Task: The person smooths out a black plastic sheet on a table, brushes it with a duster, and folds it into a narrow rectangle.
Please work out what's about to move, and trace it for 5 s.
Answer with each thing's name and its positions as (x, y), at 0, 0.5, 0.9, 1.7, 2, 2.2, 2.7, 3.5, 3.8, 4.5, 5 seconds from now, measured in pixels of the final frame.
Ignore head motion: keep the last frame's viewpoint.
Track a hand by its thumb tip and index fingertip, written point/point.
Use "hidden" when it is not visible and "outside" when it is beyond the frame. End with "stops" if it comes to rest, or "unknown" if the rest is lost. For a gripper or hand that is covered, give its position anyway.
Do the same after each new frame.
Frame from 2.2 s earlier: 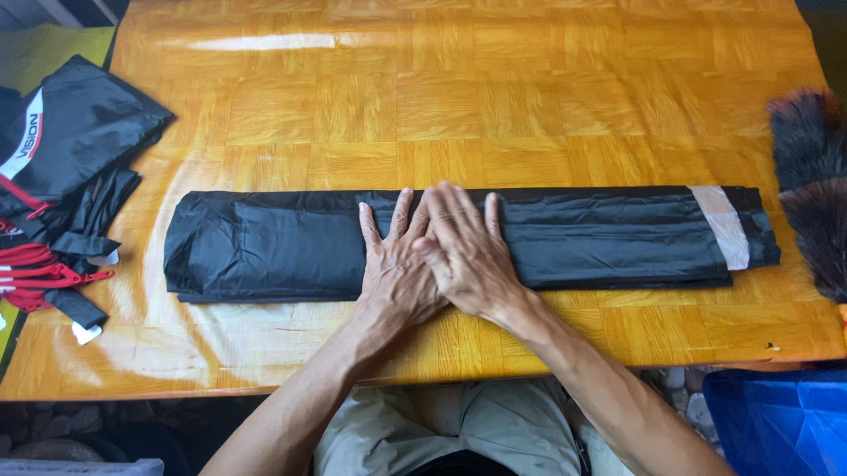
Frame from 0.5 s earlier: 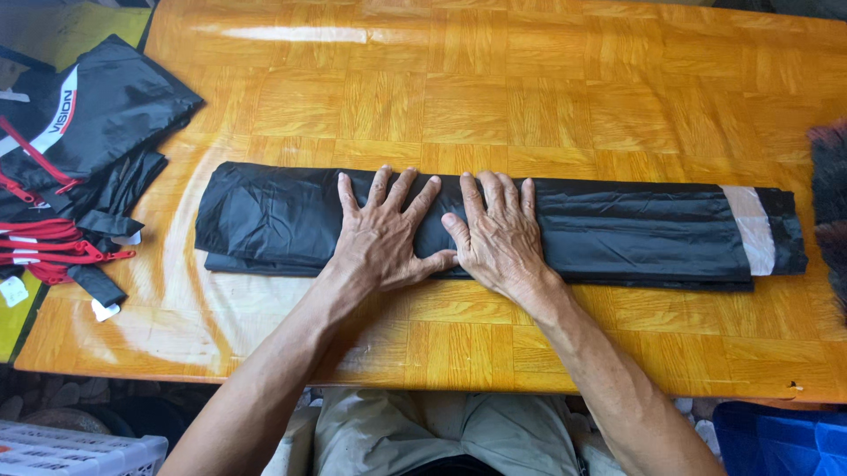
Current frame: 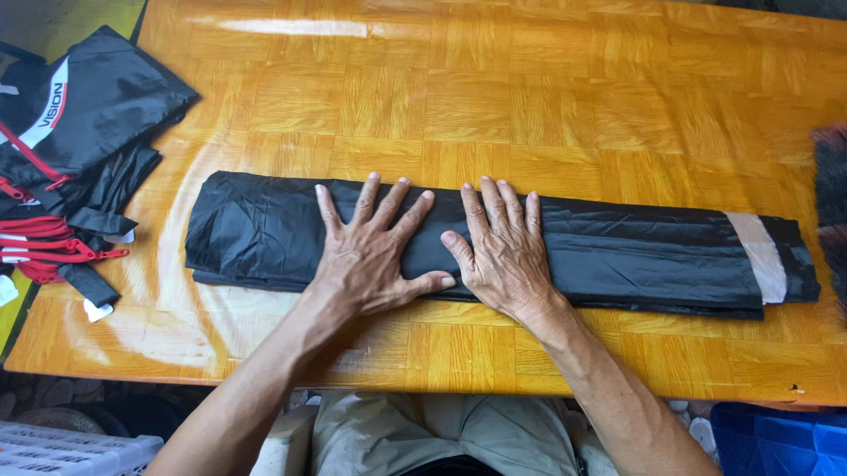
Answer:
left hand: (448, 282)/(431, 197) (428, 291)/(425, 203) (449, 297)/(425, 200) (394, 247)/(378, 190) (360, 243)/(332, 182) (360, 240)/(329, 181) (331, 223)/(314, 179) (314, 223)/(277, 171) (317, 223)/(246, 174) (354, 253)/(335, 188) (471, 272)/(455, 203)
right hand: (447, 236)/(466, 187) (388, 229)/(411, 179) (449, 246)/(472, 191) (382, 225)/(392, 186) (376, 235)/(388, 188) (367, 236)/(382, 188) (324, 257)/(327, 198) (316, 270)/(322, 200) (314, 274)/(323, 201) (358, 300)/(375, 200) (445, 294)/(466, 199)

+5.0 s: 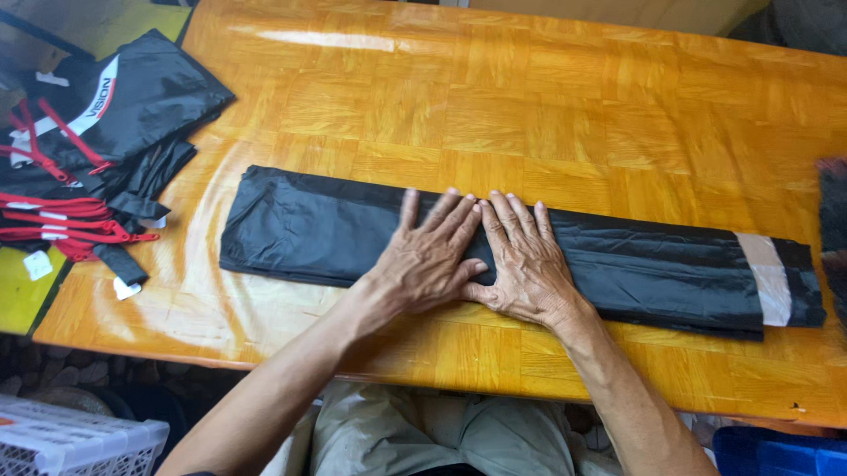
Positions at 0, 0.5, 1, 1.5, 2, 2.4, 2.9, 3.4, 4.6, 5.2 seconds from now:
black plastic sheet with a silver stripe: (516, 257) (518, 258) (516, 255) (509, 256) (501, 253) (478, 254) (476, 251) (463, 252) (434, 247) (425, 245)
left hand: (484, 273)/(471, 208) (495, 278)/(486, 213) (550, 279)/(521, 213) (672, 301)/(674, 263) (694, 303)/(692, 252) (684, 304)/(692, 255) (682, 304)/(684, 258) (679, 302)/(678, 261) (627, 239)/(649, 214) (624, 231)/(645, 207)
right hand: (456, 295)/(481, 205) (519, 286)/(550, 213) (602, 248)/(626, 212) (732, 233)/(698, 197) (816, 363)/(830, 363) (763, 293)/(772, 292) (690, 266)/(775, 251) (693, 284)/(726, 276) (642, 313)/(661, 248) (624, 260)/(651, 221)

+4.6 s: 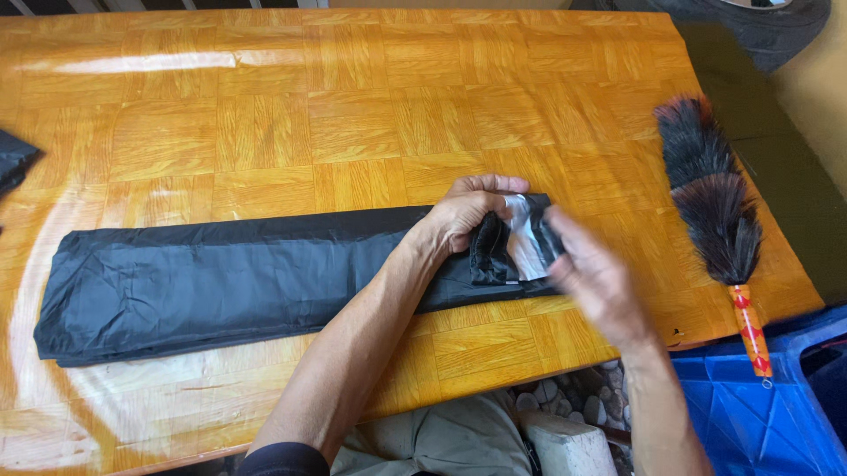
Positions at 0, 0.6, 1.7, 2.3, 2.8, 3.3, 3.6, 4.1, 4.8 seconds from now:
black plastic sheet with a silver stripe: (324, 271) (318, 270) (325, 269) (320, 268) (321, 269) (337, 266) (379, 263) (381, 264) (352, 263)
left hand: (510, 216)/(525, 187) (506, 209)/(520, 181) (484, 261)/(510, 227) (483, 260)/(509, 224) (494, 259)/(493, 235) (481, 206)/(478, 169) (551, 261)/(580, 220) (600, 265)/(595, 231) (566, 216)/(576, 200)
right hand: (531, 287)/(534, 222) (509, 238)/(524, 195) (511, 247)/(523, 199) (514, 234)/(520, 197) (517, 237)/(523, 199) (535, 260)/(583, 199) (635, 235)/(646, 220) (602, 237)/(625, 214) (593, 268)/(588, 218)

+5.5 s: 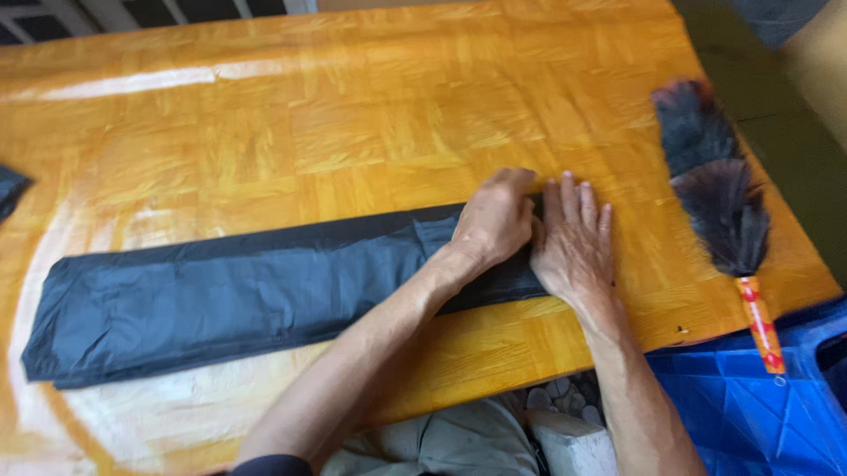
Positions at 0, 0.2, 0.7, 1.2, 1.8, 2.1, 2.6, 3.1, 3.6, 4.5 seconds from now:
black plastic sheet with a silver stripe: (328, 278) (324, 274) (323, 278) (328, 278) (321, 279) (314, 279) (304, 284) (276, 289) (264, 290) (264, 290)
left hand: (516, 196)/(523, 168) (510, 259)/(513, 215) (495, 269)/(540, 207) (498, 265)/(541, 221) (496, 266)/(532, 224) (497, 270)/(529, 224) (520, 291)/(511, 263) (473, 237)/(480, 219) (429, 228)/(411, 224) (409, 226)/(407, 204)
right hand: (531, 226)/(546, 188) (528, 219)/(551, 184) (525, 223)/(557, 182) (623, 212)/(604, 220) (553, 244)/(578, 229) (553, 250)/(584, 218) (554, 250)/(564, 220) (507, 260)/(500, 228) (443, 292)/(418, 256) (447, 244)/(464, 201)

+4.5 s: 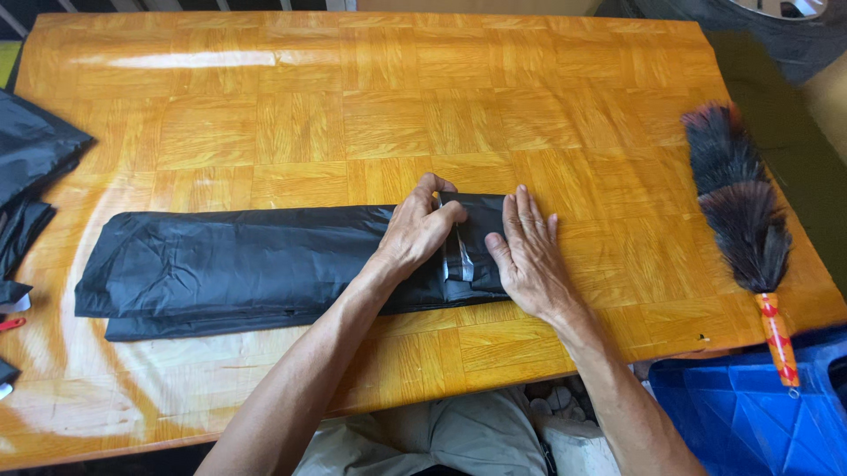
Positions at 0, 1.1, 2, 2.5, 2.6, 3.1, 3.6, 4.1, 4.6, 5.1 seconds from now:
left hand: (461, 213)/(456, 194) (464, 223)/(446, 199) (455, 220)/(442, 199) (453, 217)/(438, 194) (455, 215)/(437, 191) (426, 211)/(418, 196) (442, 261)/(437, 222) (436, 261)/(436, 221) (432, 260)/(432, 220) (425, 261)/(434, 215)
right hand: (490, 236)/(506, 198) (524, 181)/(511, 170) (475, 171)/(483, 186) (459, 225)/(475, 185) (459, 226)/(474, 185) (446, 231)/(467, 189) (442, 235)/(465, 191) (472, 245)/(490, 213) (508, 192)/(497, 186) (499, 195)/(496, 199)

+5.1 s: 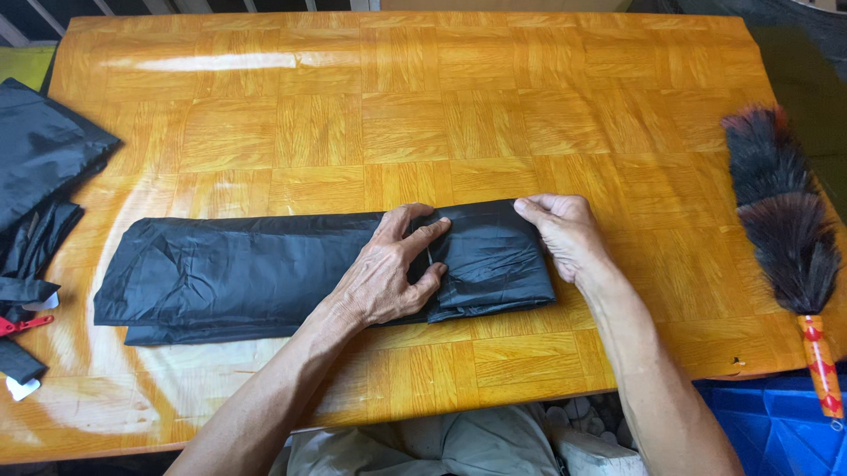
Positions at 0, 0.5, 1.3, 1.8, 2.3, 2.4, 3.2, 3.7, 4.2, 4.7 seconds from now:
left hand: (439, 271)/(448, 224) (436, 271)/(446, 223) (432, 272)/(442, 223) (428, 272)/(420, 210) (431, 286)/(424, 222) (430, 287)/(424, 224) (350, 278)/(299, 220) (363, 296)/(330, 232) (353, 310)/(265, 238) (397, 256)/(372, 223)
right hand: (518, 201)/(515, 205) (518, 228)/(521, 213) (493, 243)/(520, 190) (443, 267)/(450, 212) (434, 268)/(447, 211) (423, 266)/(440, 209) (409, 259)/(406, 211) stops

